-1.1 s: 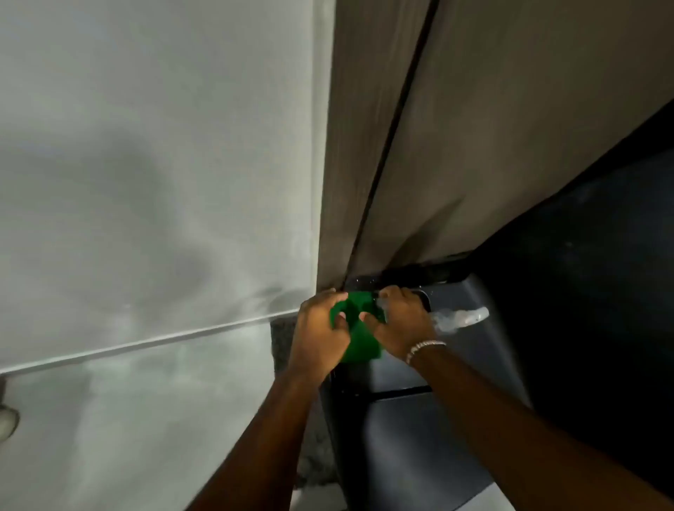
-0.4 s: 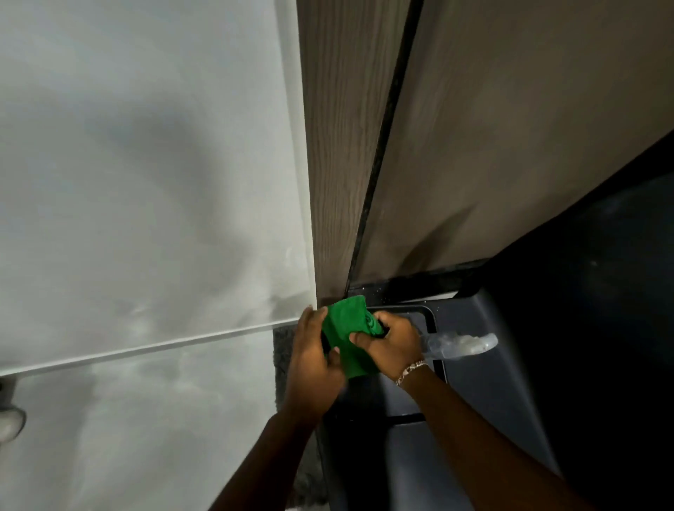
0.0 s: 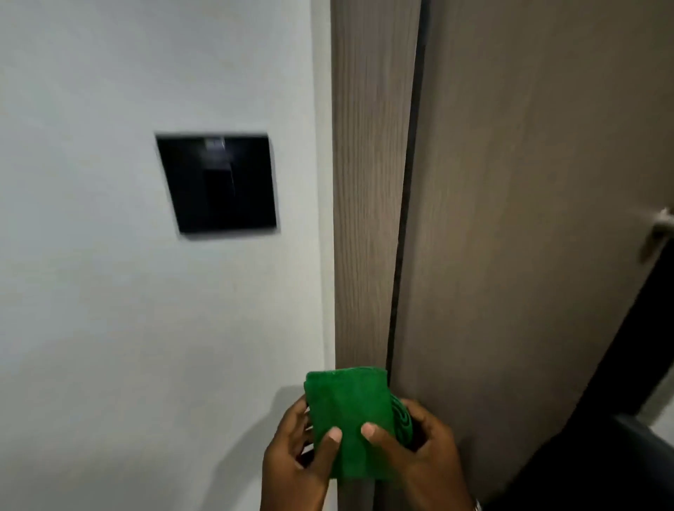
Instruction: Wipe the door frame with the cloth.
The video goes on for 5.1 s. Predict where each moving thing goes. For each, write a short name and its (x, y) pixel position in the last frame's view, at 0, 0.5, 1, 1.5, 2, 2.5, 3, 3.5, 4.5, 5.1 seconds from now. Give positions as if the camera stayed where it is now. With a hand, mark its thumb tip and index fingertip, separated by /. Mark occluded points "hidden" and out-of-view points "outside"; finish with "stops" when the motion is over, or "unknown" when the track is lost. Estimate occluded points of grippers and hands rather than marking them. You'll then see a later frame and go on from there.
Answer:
folded green cloth: (353, 419) outside outside outside outside outside outside outside outside outside
left hand: (341, 438)/(321, 391) outside outside outside outside outside outside outside outside outside
right hand: (361, 435)/(371, 409) outside outside outside outside outside outside outside unknown

